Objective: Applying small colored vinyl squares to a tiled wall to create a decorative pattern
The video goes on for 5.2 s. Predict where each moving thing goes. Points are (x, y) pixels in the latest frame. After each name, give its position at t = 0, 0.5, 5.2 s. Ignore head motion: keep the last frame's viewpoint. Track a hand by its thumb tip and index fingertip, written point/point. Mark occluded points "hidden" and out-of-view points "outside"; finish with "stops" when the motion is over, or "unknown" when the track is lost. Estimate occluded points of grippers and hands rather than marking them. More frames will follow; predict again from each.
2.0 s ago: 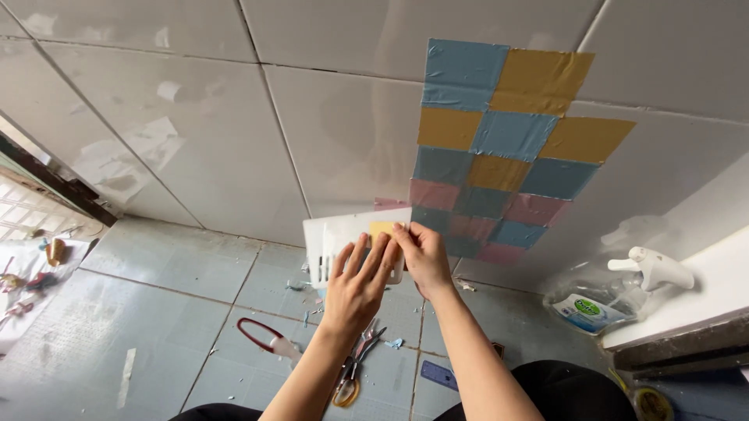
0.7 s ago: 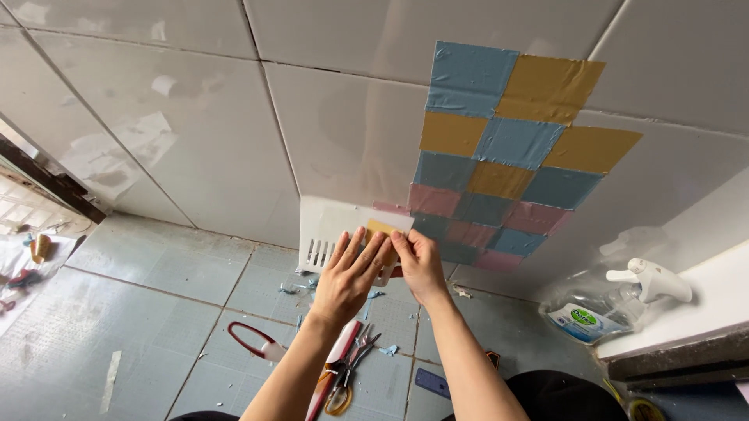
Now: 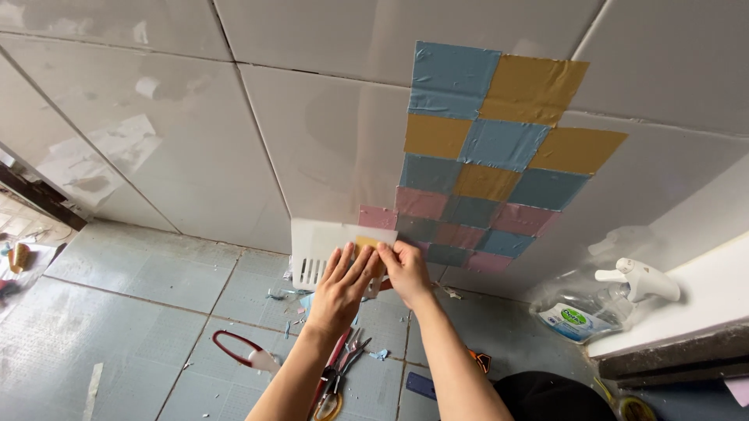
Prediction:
left hand: (361, 272)/(376, 252) (360, 272)/(377, 252) outside
right hand: (375, 240)/(376, 259) (377, 242)/(381, 261) (404, 323)/(391, 320)

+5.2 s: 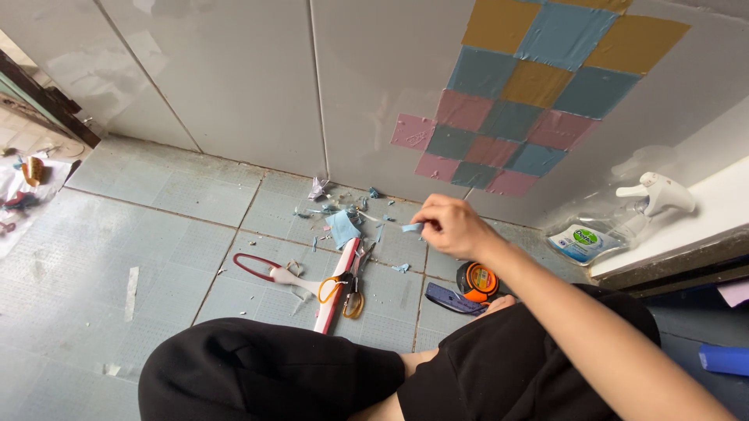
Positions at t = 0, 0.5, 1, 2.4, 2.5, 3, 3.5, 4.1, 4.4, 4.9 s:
white slotted plastic scraper: hidden (437, 240) (424, 256) (400, 263) (423, 271) (412, 271) (411, 284) stops
blue vinyl square: (412, 228) (444, 224) (424, 243) (452, 189) (454, 182) (432, 199) (398, 250) (402, 249) (404, 242) (406, 235)
left hand: outside (538, 358)/(544, 353) (398, 247)/(396, 240) (397, 257)/(393, 258) (407, 269)/(405, 271) (412, 315)/(421, 296) (379, 235)/(399, 242) (399, 250)/(400, 240) (397, 247)/(397, 238) (390, 242)/(388, 239)
right hand: (427, 229)/(415, 226) (455, 225)/(438, 218) (434, 235)/(419, 236) (472, 183)/(467, 185) (474, 177)/(472, 183) (458, 189)/(455, 186) (417, 256)/(416, 243) (413, 244)/(416, 241) (418, 229)/(420, 232) (420, 218)/(424, 221)

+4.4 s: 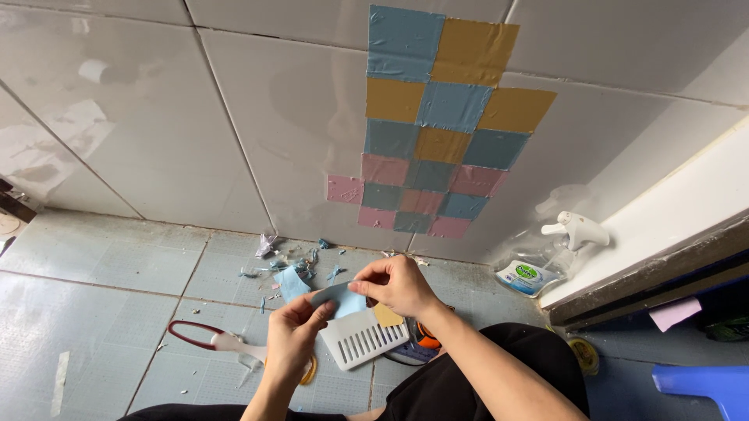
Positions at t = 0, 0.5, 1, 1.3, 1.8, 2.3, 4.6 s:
blue vinyl square: (339, 301) (342, 293) (344, 292) (348, 278) (339, 295) (360, 320) hidden
left hand: (333, 306)/(334, 296) (327, 302)/(326, 297) (324, 300)/(325, 291) (288, 290)/(302, 281) (315, 298)/(316, 293) outside unknown
right hand: (349, 288)/(353, 290) (351, 276)/(357, 277) (354, 271)/(359, 271) (363, 264)/(365, 265) (354, 296)/(353, 273) (370, 310)/(362, 300) unknown

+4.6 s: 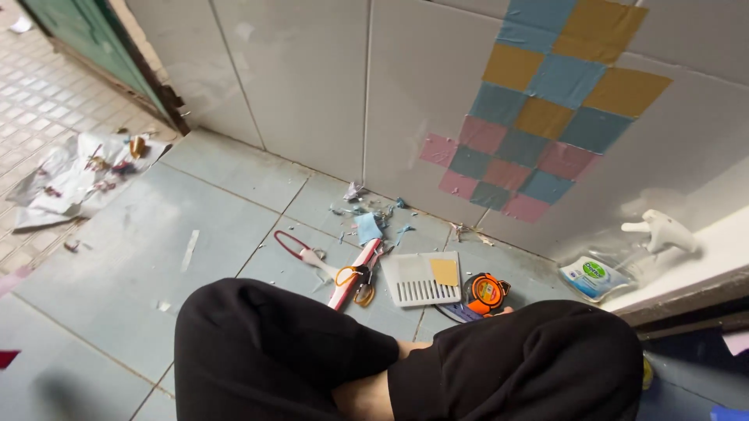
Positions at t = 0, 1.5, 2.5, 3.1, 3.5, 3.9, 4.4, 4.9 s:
translucent backing sheet with blue vinyl: hidden (445, 177) (418, 227) (417, 250) (418, 249) (418, 248) (407, 254) (404, 263)
blue vinyl piece with yellow piece attached: hidden (419, 234) (439, 253) (457, 270) hidden hidden hidden hidden

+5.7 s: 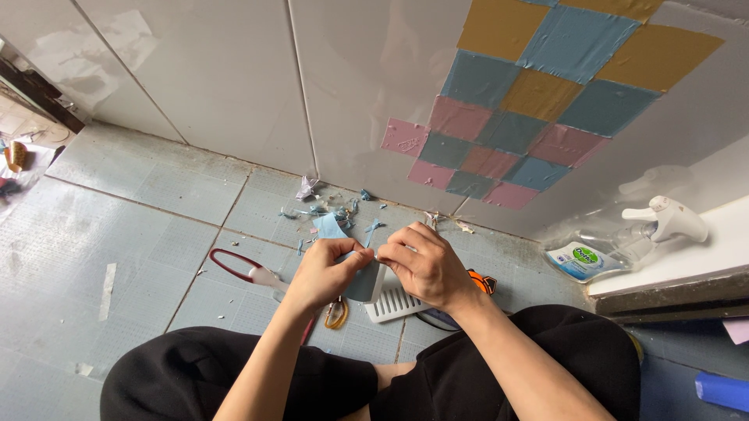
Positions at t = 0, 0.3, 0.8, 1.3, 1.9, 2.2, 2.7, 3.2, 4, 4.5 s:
translucent backing sheet with blue vinyl: (370, 278) (369, 269) (361, 240) (360, 237) (361, 246) (361, 249) (362, 252) (359, 251) (378, 274) (363, 249)
blue vinyl piece with yellow piece attached: hidden (363, 298) (332, 218) (333, 223) (332, 225) (332, 222) (331, 223) (333, 218) (391, 231) hidden
left hand: (368, 253)/(368, 265) (369, 249)/(367, 261) (375, 259)/(370, 240) (371, 262)/(373, 244) (367, 270)/(368, 253) (371, 272)/(370, 254) (372, 273)/(371, 257) (369, 271)/(368, 256) (371, 310)/(361, 276) (382, 276)/(361, 251)
right hand: (377, 253)/(382, 259) (382, 249)/(381, 251) (385, 253)/(387, 239) (385, 259)/(386, 237) (385, 262)/(382, 243) (382, 264)/(383, 243) (385, 264)/(381, 246) (402, 256)/(397, 234) (390, 337)/(401, 304) (401, 269)/(399, 268)

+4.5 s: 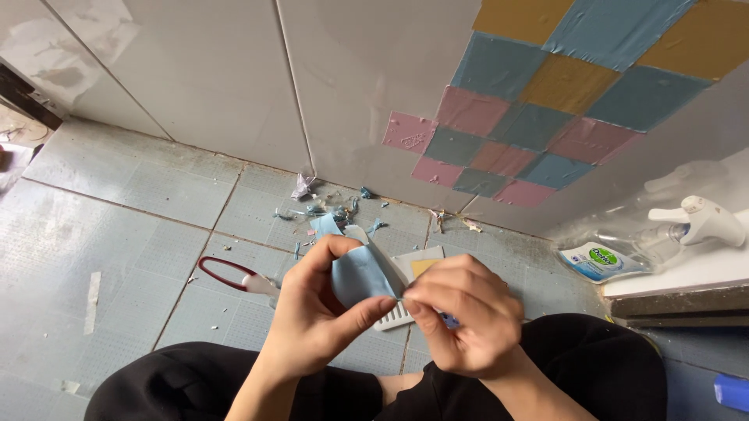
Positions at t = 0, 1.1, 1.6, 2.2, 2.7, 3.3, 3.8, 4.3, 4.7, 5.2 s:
translucent backing sheet with blue vinyl: (367, 271) (359, 258) (365, 263) (372, 257) (364, 289) (371, 270) (375, 280) (365, 293) (365, 294) (349, 281)
blue vinyl piece with yellow piece attached: hidden hidden hidden (381, 269) (387, 258) (421, 286) (415, 289) (417, 292) (415, 294) (435, 271)
left hand: (391, 301)/(366, 271) (383, 282)/(361, 255) (382, 287)/(369, 262) (374, 284)/(361, 266) (375, 297)/(349, 292) (350, 244)/(345, 246) (396, 304)/(395, 243) (374, 276)/(372, 266) (373, 270)/(377, 273) (343, 266)/(331, 261)
right hand: (414, 299)/(410, 295) (403, 278)/(401, 276) (408, 277)/(409, 281) (423, 267)/(418, 273) (424, 294)/(403, 220) (388, 278)/(401, 266) (391, 298)/(396, 278) (402, 272)/(401, 269) (402, 264)/(400, 269) (436, 232)/(424, 229)

